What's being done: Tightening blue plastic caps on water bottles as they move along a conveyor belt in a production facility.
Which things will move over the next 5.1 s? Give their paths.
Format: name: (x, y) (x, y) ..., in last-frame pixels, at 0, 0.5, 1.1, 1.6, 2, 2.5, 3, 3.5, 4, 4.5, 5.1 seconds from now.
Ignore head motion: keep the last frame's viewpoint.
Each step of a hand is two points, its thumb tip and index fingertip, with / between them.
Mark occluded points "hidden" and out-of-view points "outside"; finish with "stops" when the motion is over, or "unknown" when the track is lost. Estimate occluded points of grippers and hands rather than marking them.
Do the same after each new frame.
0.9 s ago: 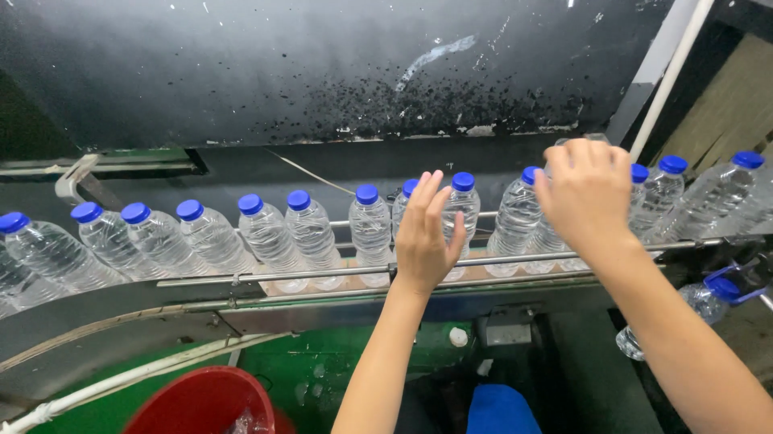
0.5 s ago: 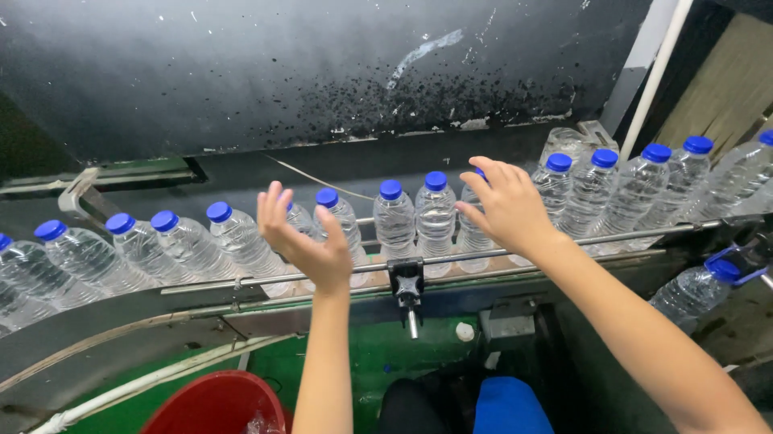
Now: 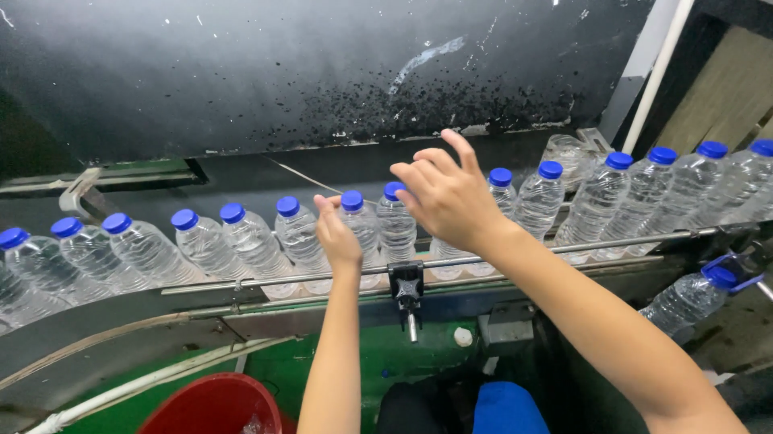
clear water bottle with blue cap: (361, 236) (406, 235) (476, 224) (508, 219) (549, 202) (549, 202) (549, 202) (549, 202) (549, 202) (549, 202) hidden
clear water bottle with blue cap: (152, 258) (152, 258) (152, 258) (152, 258) (152, 258) (383, 223) (447, 219) (554, 190) stops
left hand: (316, 201)/(352, 202) (374, 196)/(398, 204) (430, 210)/(445, 200) (408, 202)/(400, 185) (389, 205)/(359, 192) (400, 198)/(355, 189) (414, 213)/(394, 188) (408, 209)/(366, 182) (458, 206)/(424, 172) (421, 207)/(412, 188) (412, 206)/(401, 188)
right hand: (397, 192)/(395, 170) (379, 199)/(392, 197) (455, 178)/(466, 182) (509, 167)/(519, 176) (509, 177)/(506, 157) (375, 197)/(389, 183) (444, 191)/(439, 177) (469, 216)/(460, 205) (461, 223)/(493, 172) (512, 221)/(555, 172) (508, 247)/(505, 245)

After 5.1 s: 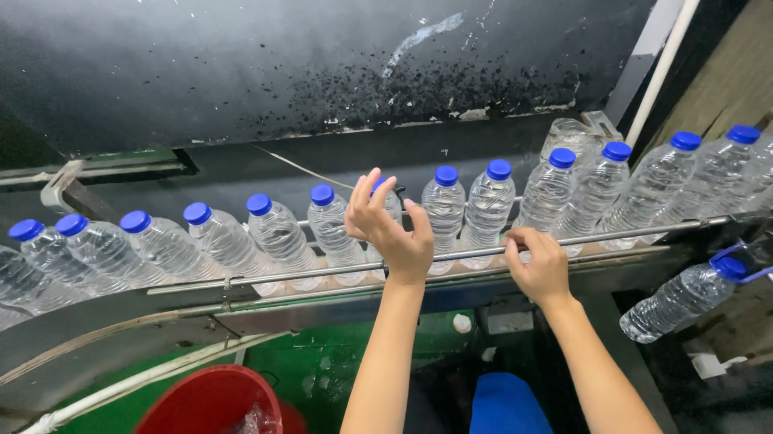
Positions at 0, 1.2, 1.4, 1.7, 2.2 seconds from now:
left hand: (407, 201)/(395, 181) (404, 200)/(389, 178) (405, 201)/(389, 179) (399, 200)/(372, 180) (417, 197)/(385, 171)

